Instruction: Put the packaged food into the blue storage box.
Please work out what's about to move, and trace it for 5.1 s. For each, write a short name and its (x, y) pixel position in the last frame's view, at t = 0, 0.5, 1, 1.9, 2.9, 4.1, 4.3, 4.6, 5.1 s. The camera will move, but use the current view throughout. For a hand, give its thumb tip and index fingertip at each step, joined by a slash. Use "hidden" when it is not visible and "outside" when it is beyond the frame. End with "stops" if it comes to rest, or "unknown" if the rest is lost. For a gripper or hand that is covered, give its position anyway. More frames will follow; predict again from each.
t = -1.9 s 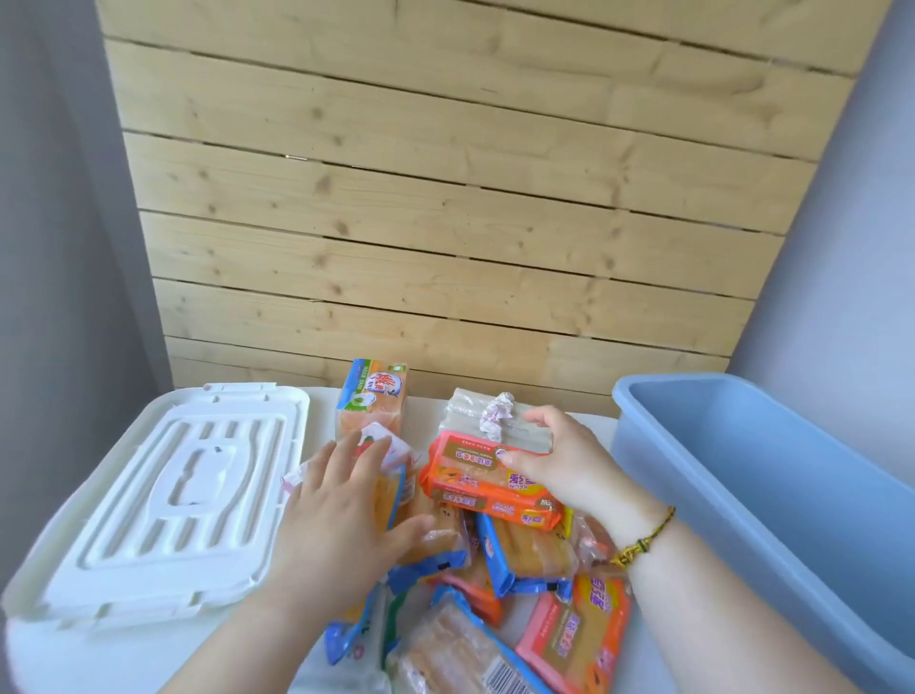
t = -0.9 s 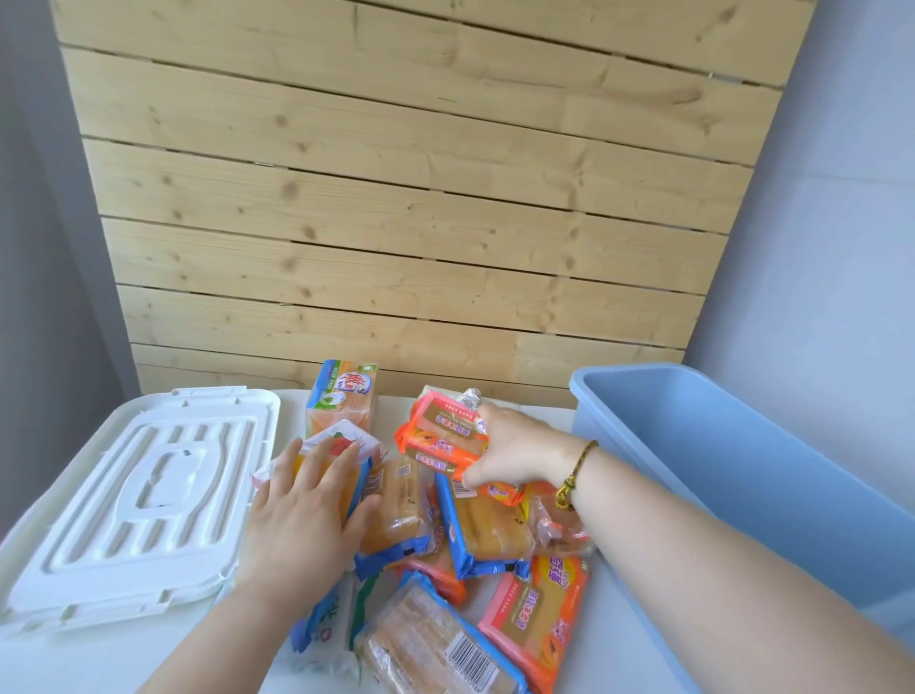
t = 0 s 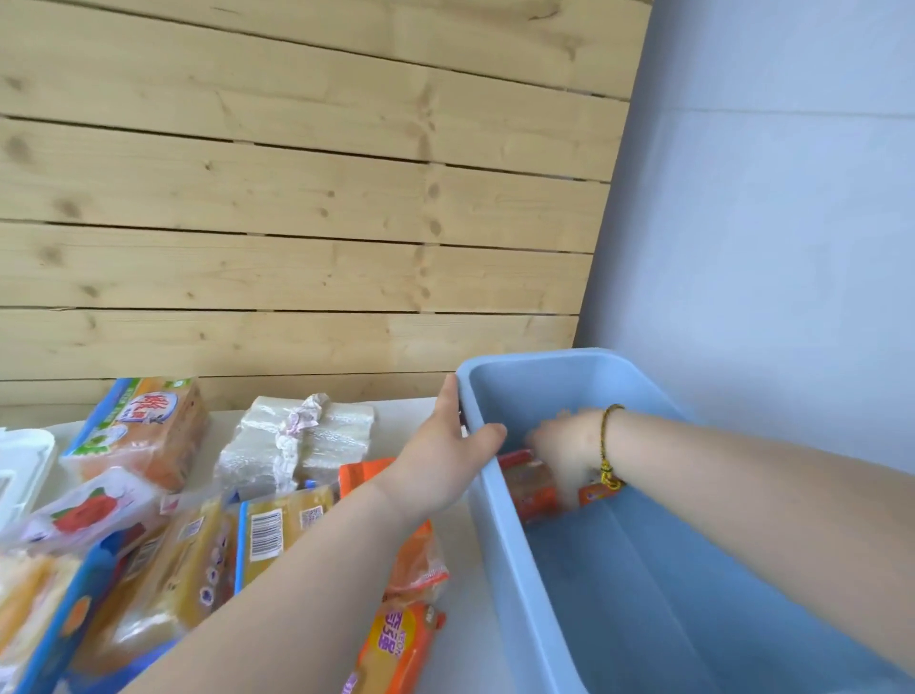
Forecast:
yellow bar pack with blue edges: (283, 532) (283, 532) (283, 532) (283, 532) (242, 573) (541, 576) (588, 576) (585, 564) (586, 557)
orange wrapped bar pack: (389, 651) (389, 651) (389, 651) (389, 651) (389, 651) (389, 651) (389, 651) (389, 651) (366, 676)
left hand: (498, 420)/(475, 367) (506, 414)/(480, 364) (505, 407)/(477, 369) outside outside (559, 528)/(567, 490) (567, 527)/(573, 485) (561, 519)/(562, 496) (542, 513)/(533, 467)
right hand: (557, 505)/(536, 458) (564, 520)/(568, 489) (571, 470)/(586, 460) (317, 531)/(398, 470) (251, 565)/(310, 474) unknown

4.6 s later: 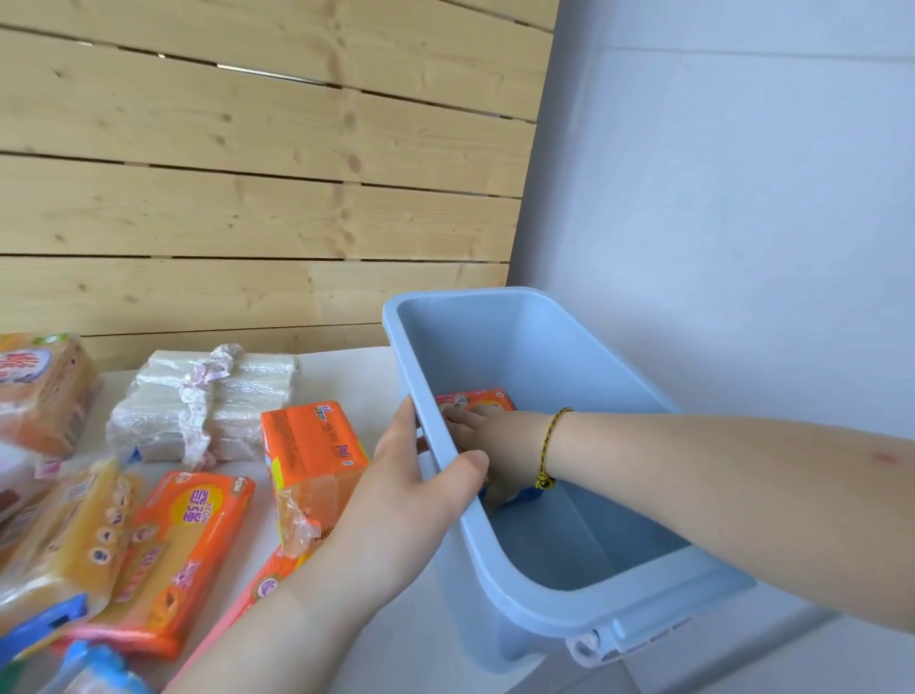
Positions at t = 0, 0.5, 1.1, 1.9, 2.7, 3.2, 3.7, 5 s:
yellow bar pack with blue edges: (508, 486) (501, 463) stops
orange wrapped bar pack: (254, 598) (251, 629) (246, 668) (281, 564) (567, 417) (546, 489) (527, 551) hidden
left hand: (479, 440)/(478, 416) (459, 434)/(453, 395) outside outside (421, 426)/(395, 344) (477, 451)/(448, 361) (480, 465)/(458, 367) outside
right hand: (472, 471)/(436, 417) (479, 391)/(464, 366) outside/(150, 645) (241, 675)/(227, 530) (541, 474)/(522, 392) unknown

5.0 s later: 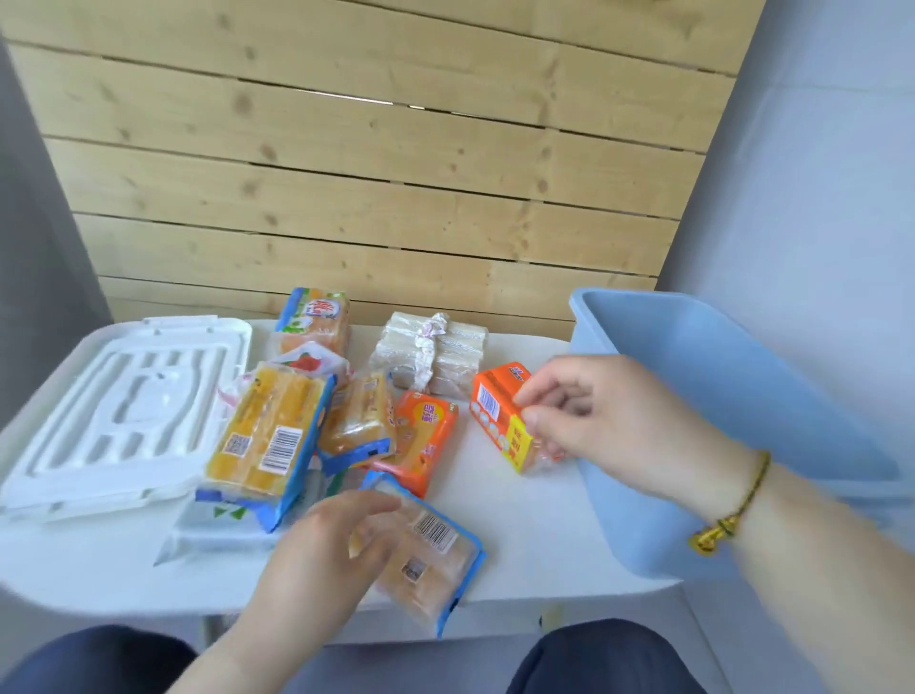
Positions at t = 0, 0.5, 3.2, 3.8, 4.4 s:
pale bar pack with blue edges: (420, 554) (418, 552) (741, 489) stops
yellow bar pack with blue edges: (267, 436) (267, 436) (267, 436) (267, 436) (290, 422)
left hand: (394, 516)/(404, 484) (402, 669)/(405, 557) (661, 391)/(699, 350) (428, 422)/(449, 413) (313, 457)/(260, 390)
right hand: (512, 413)/(508, 422) (387, 510)/(396, 519) (686, 492)/(661, 487) (557, 378)/(552, 374) (355, 397)/(375, 410)

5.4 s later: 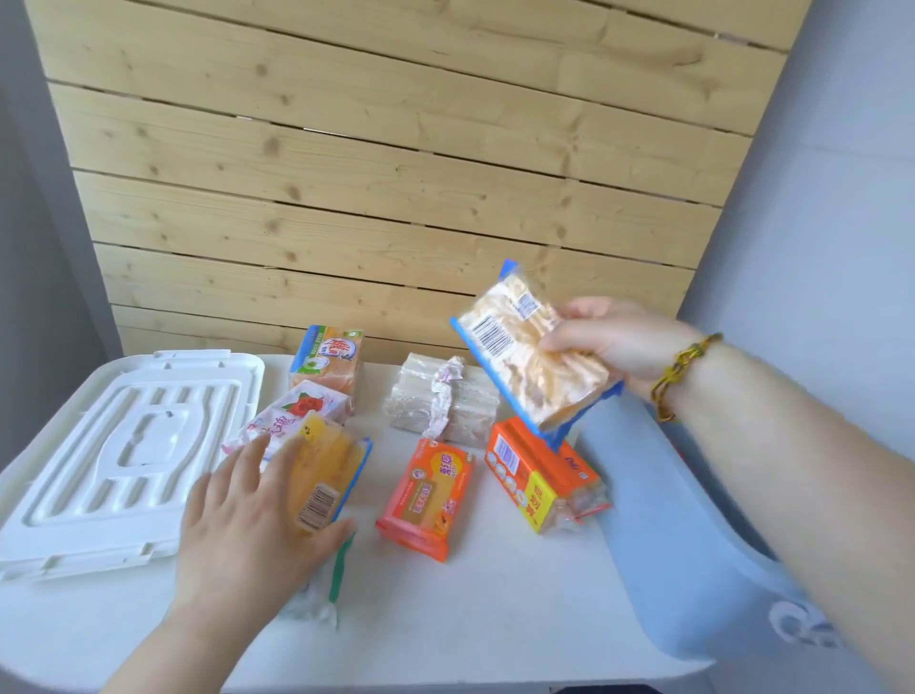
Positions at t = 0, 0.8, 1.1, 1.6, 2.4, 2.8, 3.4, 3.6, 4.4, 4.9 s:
yellow bar pack with blue edges: (535, 353) (697, 420) (651, 431) (643, 426) (651, 438) (646, 443) (667, 428) stops
orange wrapped bar pack: (427, 497) (427, 497) (427, 497) (427, 497) (427, 497) (427, 497) (427, 497) (427, 497) (424, 481) (444, 486)
yellow bar pack with blue edges: (317, 479) (325, 483) (325, 483) (325, 483) (325, 483) (325, 483) (325, 483) (325, 483) (342, 478) (355, 484)
left hand: (355, 511)/(297, 418) (631, 418)/(610, 366) (683, 440)/(672, 367) (689, 457)/(693, 389) (686, 452)/(692, 390) (679, 458)/(695, 396) (476, 464)/(480, 432) (419, 522)/(428, 503) (346, 469)/(304, 434) (346, 485)/(331, 461)
right hand: (533, 349)/(534, 336) (701, 415)/(665, 393) (652, 421)/(615, 394) (638, 412)/(615, 393) (651, 437)/(660, 435) (632, 418)/(645, 436) (620, 342)/(625, 356) (486, 456)/(480, 466) (414, 509)/(438, 426) (427, 503)/(462, 450)

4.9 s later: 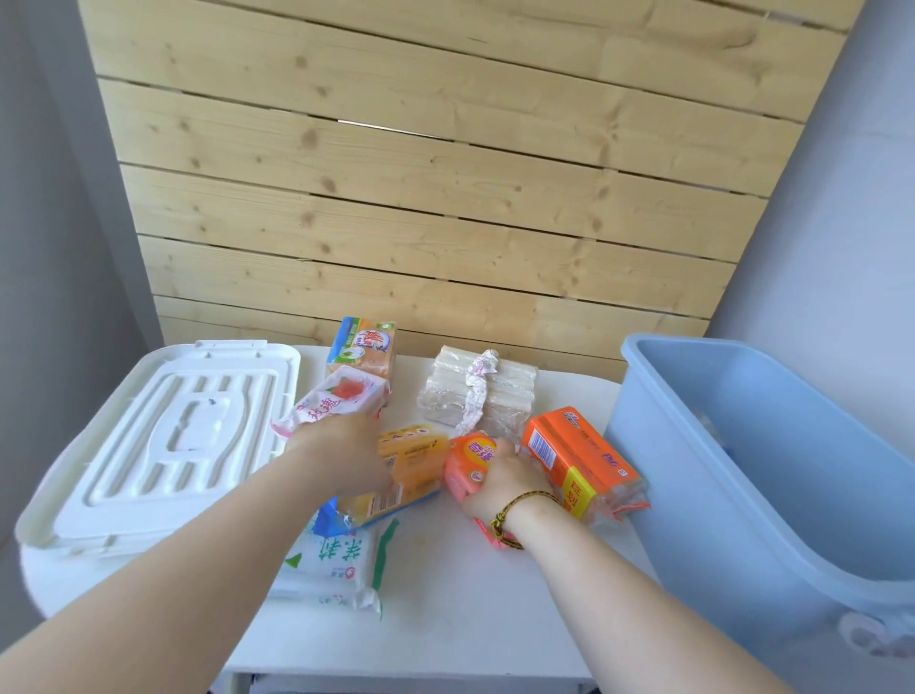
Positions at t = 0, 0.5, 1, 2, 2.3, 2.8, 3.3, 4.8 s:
orange wrapped bar pack: (479, 479) (682, 322) (746, 475) stops
yellow bar pack with blue edges: (389, 475) (542, 323) (777, 307) (756, 338) (789, 362) (818, 516) (789, 527) (794, 538)
left hand: (384, 476)/(370, 452) (504, 333)/(482, 317) (737, 326)/(709, 292) (712, 363)/(691, 319) (759, 395)/(743, 317) (692, 368)/(674, 330) (671, 374)/(669, 335) (677, 362)/(671, 337)
right hand: (462, 496)/(496, 445) (645, 349)/(651, 275) (759, 504)/(691, 429) (759, 378)/(789, 359) (758, 388)/(745, 350) (795, 538)/(781, 515) (731, 518)/(721, 482) (751, 413)/(742, 420)

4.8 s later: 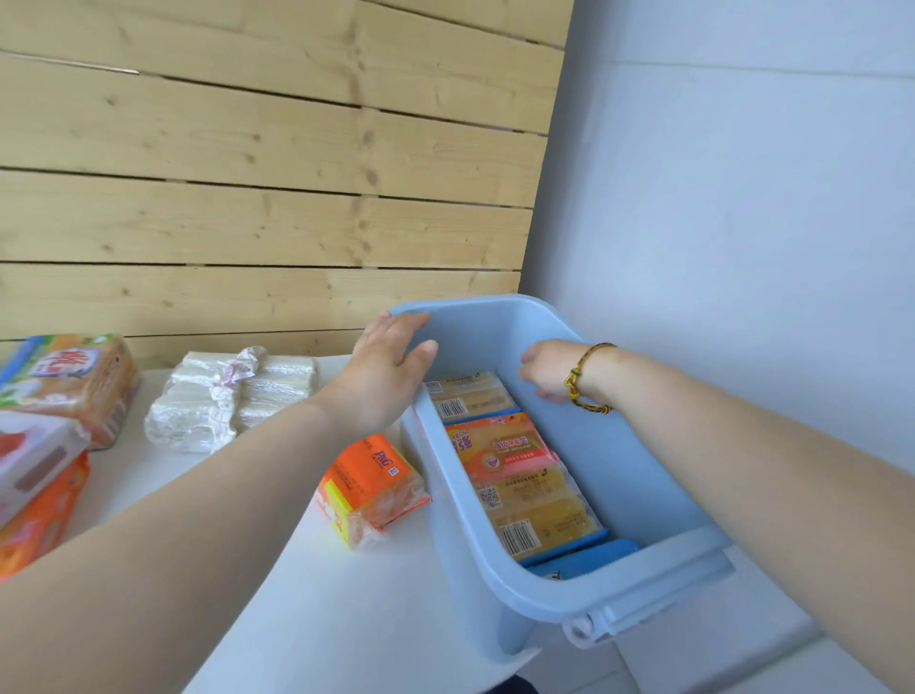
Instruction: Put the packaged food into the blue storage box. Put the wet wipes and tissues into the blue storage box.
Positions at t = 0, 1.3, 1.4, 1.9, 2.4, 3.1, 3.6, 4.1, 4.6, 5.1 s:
white and green wipes pack: hidden outside outside (34, 656) (150, 599) (599, 403) (566, 396) (509, 379) (515, 395) (537, 423)
white tissue pack with red rose: (41, 457) (41, 457) (41, 457) (46, 449) (45, 453) (291, 301) (470, 314) (471, 328) (477, 329) (478, 342)
left hand: (425, 332)/(427, 301) outside outside outside outside (263, 375)/(194, 256) (490, 338)/(461, 273) (451, 340)/(438, 288) (453, 344)/(440, 283) (463, 378)/(466, 274)
right hand: (525, 370)/(526, 376) outside outside (38, 648)/(76, 617) (155, 582)/(203, 565) (581, 380)/(627, 376) (565, 379)/(569, 331) (544, 424)/(521, 362) (546, 448)/(528, 416) (561, 350)/(541, 361)

